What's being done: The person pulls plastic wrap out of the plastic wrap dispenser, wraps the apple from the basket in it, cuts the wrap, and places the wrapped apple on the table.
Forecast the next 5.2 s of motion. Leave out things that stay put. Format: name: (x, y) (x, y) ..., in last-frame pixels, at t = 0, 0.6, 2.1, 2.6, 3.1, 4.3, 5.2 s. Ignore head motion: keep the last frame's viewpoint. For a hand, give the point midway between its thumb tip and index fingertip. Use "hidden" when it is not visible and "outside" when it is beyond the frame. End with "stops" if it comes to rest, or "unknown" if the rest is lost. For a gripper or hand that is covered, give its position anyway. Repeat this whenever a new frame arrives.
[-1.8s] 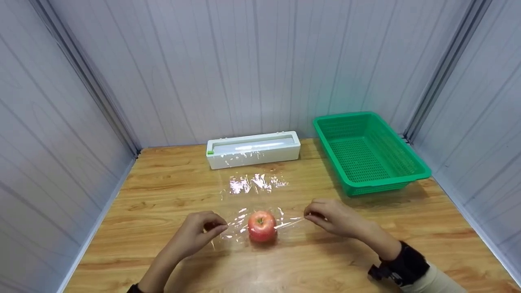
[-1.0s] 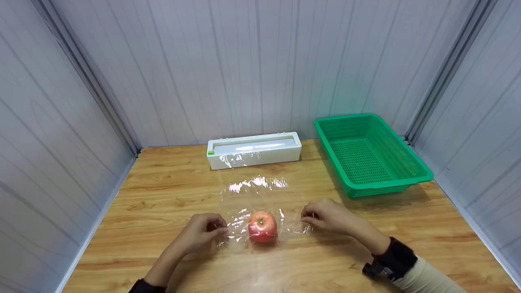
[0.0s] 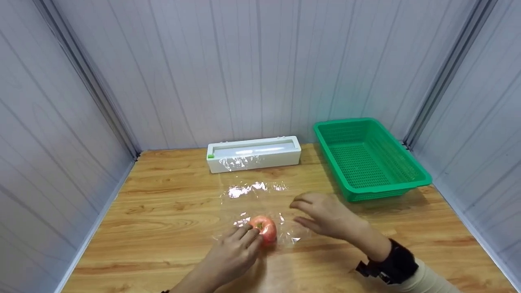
red apple: (263, 230) (263, 230) (261, 217) (262, 214) (261, 212) (260, 208) (260, 202)
clear plastic wrap sheet: (259, 203) (259, 200) (261, 189) (260, 186) (260, 181) (261, 180) (258, 176)
left hand: (257, 240) (259, 237) (260, 217) (260, 213) (260, 210) (259, 201) (260, 203)
right hand: (289, 213) (268, 229) (265, 218) (263, 216) (259, 207) (259, 209) (258, 200)

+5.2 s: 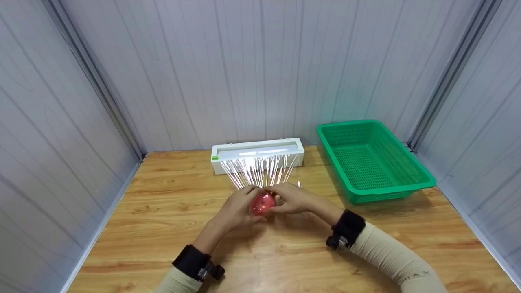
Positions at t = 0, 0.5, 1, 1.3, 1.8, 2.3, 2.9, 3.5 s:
red apple: (263, 203) (262, 201) (261, 199) (262, 199) (261, 197) (262, 192) (263, 187) (265, 183)
left hand: (263, 204) (264, 201) (261, 197) (262, 195) (260, 191) (263, 186) (260, 191) (260, 184)
right hand: (261, 201) (259, 200) (263, 197) (263, 202) (260, 199) (261, 190) (263, 184) (261, 178)

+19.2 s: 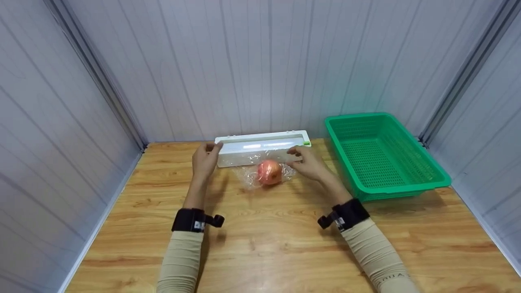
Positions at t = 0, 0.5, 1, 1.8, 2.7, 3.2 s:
red apple: (269, 173) (269, 172) (268, 173) (274, 147) (268, 154) (274, 176)
clear plastic wrap sheet: (265, 172) (261, 171) (259, 173) (264, 142) (259, 150) (270, 172)
left hand: (218, 144) (232, 147) (219, 146) (255, 150) (262, 154) (269, 172)
right hand: (284, 158) (267, 167) (265, 171) (271, 145) (273, 148) (283, 149)

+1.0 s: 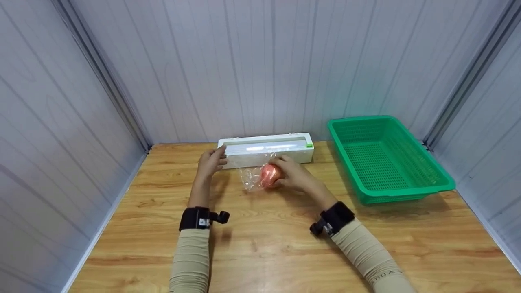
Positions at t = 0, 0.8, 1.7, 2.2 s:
red apple: (271, 175) (276, 149) (271, 156) (276, 178)
clear plastic wrap sheet: (262, 175) (266, 144) (262, 152) (272, 174)
left hand: (223, 148) (258, 152) (265, 156) (272, 174)
right hand: (268, 173) (274, 147) (276, 150) (285, 151)

